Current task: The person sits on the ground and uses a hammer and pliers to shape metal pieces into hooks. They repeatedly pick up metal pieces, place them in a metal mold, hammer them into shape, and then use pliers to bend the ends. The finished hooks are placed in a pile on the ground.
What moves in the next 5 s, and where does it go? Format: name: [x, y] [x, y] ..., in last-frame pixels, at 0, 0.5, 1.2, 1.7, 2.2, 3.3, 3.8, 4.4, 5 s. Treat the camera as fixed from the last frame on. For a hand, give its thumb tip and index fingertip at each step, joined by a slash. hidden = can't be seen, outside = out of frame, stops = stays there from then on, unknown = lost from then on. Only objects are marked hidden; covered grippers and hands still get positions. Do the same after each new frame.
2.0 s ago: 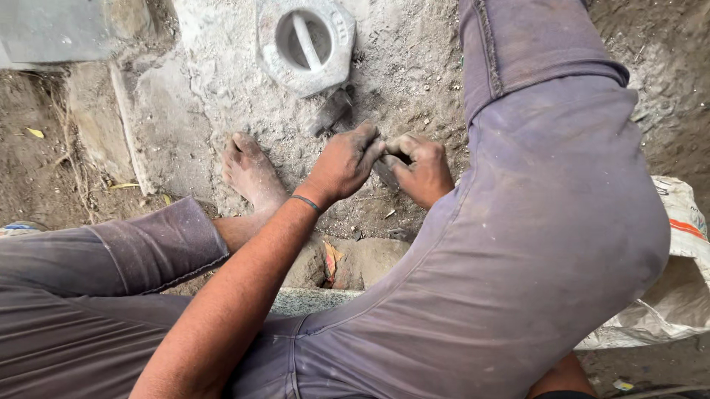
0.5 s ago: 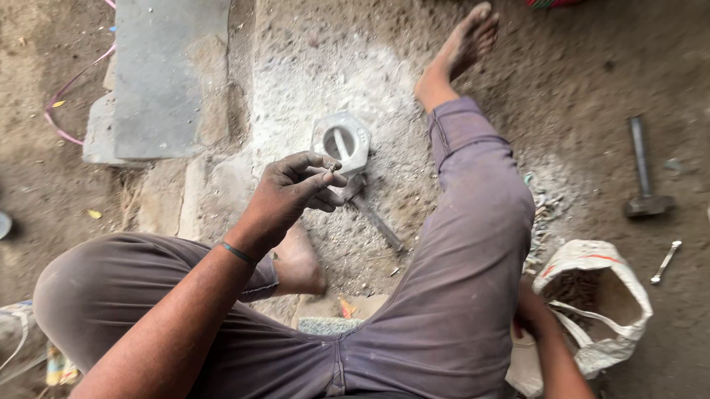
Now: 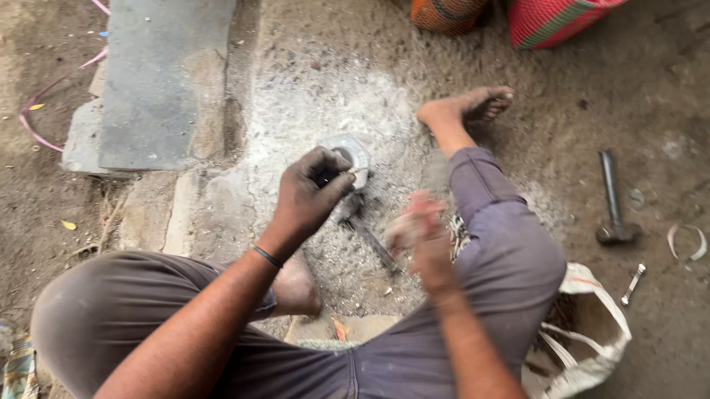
red-handled pliers: [415, 219] [370, 202] [370, 204] [363, 208] [360, 203] [362, 206] [363, 201] [352, 185] [359, 206]
small metal piece: [354, 171] [351, 167] [350, 170] [349, 167] [352, 156] [351, 163] [349, 158] [365, 174] [379, 188]
left hand: [349, 175]/[345, 170] [347, 176]/[340, 171] [347, 174]/[340, 171] [350, 168]/[343, 169] [353, 155]/[345, 161] [350, 160]/[342, 171] [351, 156]/[343, 167] [362, 199]/[353, 195] [362, 221]/[355, 209]
right hand: [408, 214]/[393, 231] [362, 229]/[364, 224] [361, 230]/[366, 229] [355, 235]/[355, 244] [347, 227]/[349, 238] [352, 232]/[357, 240] [356, 226]/[360, 233] [372, 208]/[375, 202] [387, 197]/[386, 194]

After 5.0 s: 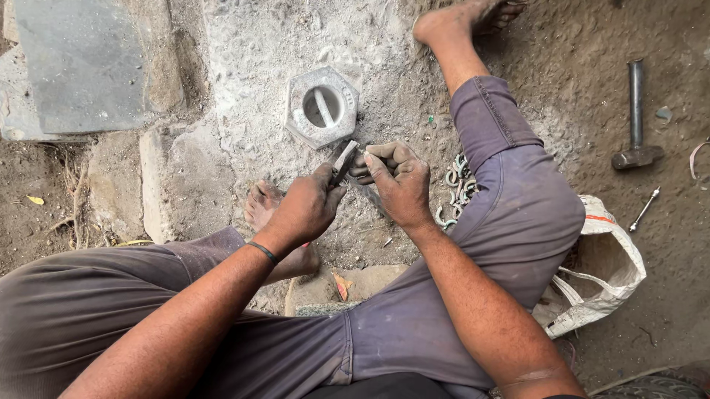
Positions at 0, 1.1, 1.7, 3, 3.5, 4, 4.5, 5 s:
red-handled pliers: [338, 172] [281, 142] [290, 144] [307, 150] [313, 150] [283, 141] [287, 143] [286, 137]
dusty silver-headed hammer: [359, 184] [359, 185] [341, 154] [345, 104] [344, 103] [330, 110] [322, 137] [323, 134]
small metal piece: [359, 150] [294, 121] [300, 124] [323, 120] [331, 124] [297, 121] [308, 124] [319, 127]
left hand: [343, 190]/[335, 176] [282, 163]/[281, 154] [293, 163]/[290, 155] [303, 169]/[308, 163] [308, 174]/[312, 161] [288, 169]/[289, 158] stops
right hand: [369, 160]/[369, 156] [373, 201]/[374, 183] [338, 178]/[336, 183] [327, 131]/[331, 124] [330, 135]/[334, 133] [324, 131]/[334, 140] [318, 148]/[328, 165] [329, 149]/[333, 160]

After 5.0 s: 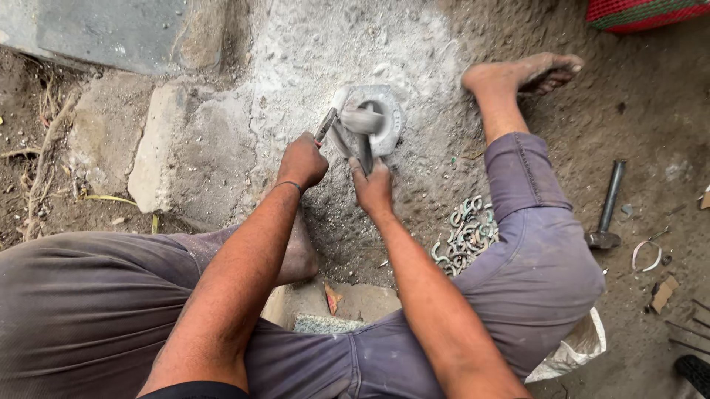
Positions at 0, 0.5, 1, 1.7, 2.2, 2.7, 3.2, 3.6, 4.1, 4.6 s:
red-handled pliers: [322, 132] [342, 152] [336, 148] [319, 135] [322, 139] [338, 149] [337, 148] [322, 133] [323, 128] [325, 126]
dusty silver-headed hammer: [363, 140] [390, 123] [378, 121] [406, 126] [390, 133] [391, 119] [378, 118] [409, 137] [421, 133] [370, 191]
small metal piece: [358, 131] [369, 137] [357, 130] [341, 121] [345, 125] [367, 137] [353, 127] [343, 121] [344, 117] [347, 114]
left hand: [314, 159]/[316, 149] [334, 170]/[337, 162] [329, 163]/[329, 155] [312, 150]/[311, 146] [313, 152]/[315, 149] [328, 159]/[335, 154] [328, 160]/[330, 156] [311, 151]/[313, 147] [310, 150]/[313, 146] [315, 143]/[315, 140]
right hand: [366, 156]/[365, 166] [371, 148]/[374, 144] [368, 141]/[376, 147] [392, 143]/[391, 154] [370, 160]/[372, 161] [366, 149]/[369, 146] [365, 145]/[374, 143] [383, 142]/[386, 148] [391, 141]/[385, 150] [352, 213]/[361, 216]

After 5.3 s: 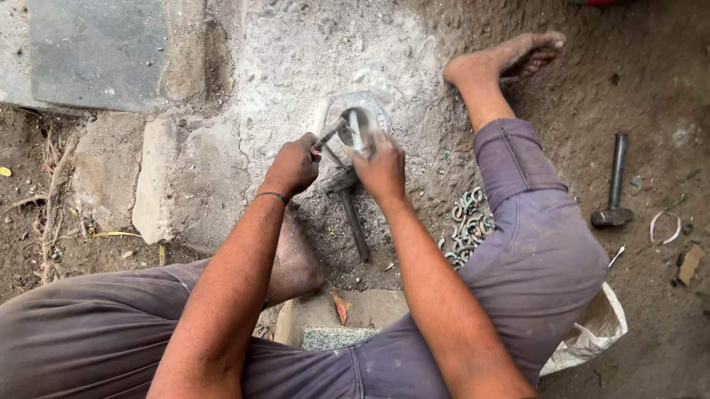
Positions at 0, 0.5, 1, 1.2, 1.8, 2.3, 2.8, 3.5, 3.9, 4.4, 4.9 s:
red-handled pliers: [323, 139] [309, 127] [313, 130] [312, 130] [301, 142] [390, 210] [359, 218] [289, 118] [298, 128] stops
dusty silver-headed hammer: [347, 204] [351, 189] [349, 138] [360, 139] [341, 225] [333, 391] [333, 391] [323, 228] [320, 219] [277, 117] [317, 124]
small metal piece: [348, 123] [330, 113] [332, 117] [333, 119] hidden hidden [391, 210] [311, 105] [317, 116] [316, 113] [315, 110]
left hand: [312, 157]/[312, 151] [300, 150]/[301, 146] [305, 153]/[303, 150] [303, 155]/[302, 153] [304, 150]/[306, 144] [362, 216]/[366, 210] [340, 237]/[344, 233] [281, 136]/[282, 139] [290, 149]/[292, 148] stops
right hand: [351, 151]/[364, 153] [352, 201]/[356, 204] [346, 138]/[351, 148] [352, 141]/[350, 149] [342, 214]/[355, 205] [440, 225]/[422, 218] [403, 214]/[391, 227] [339, 230]/[345, 211] [331, 227]/[337, 221] [313, 122]/[318, 123] [329, 130]/[335, 134]

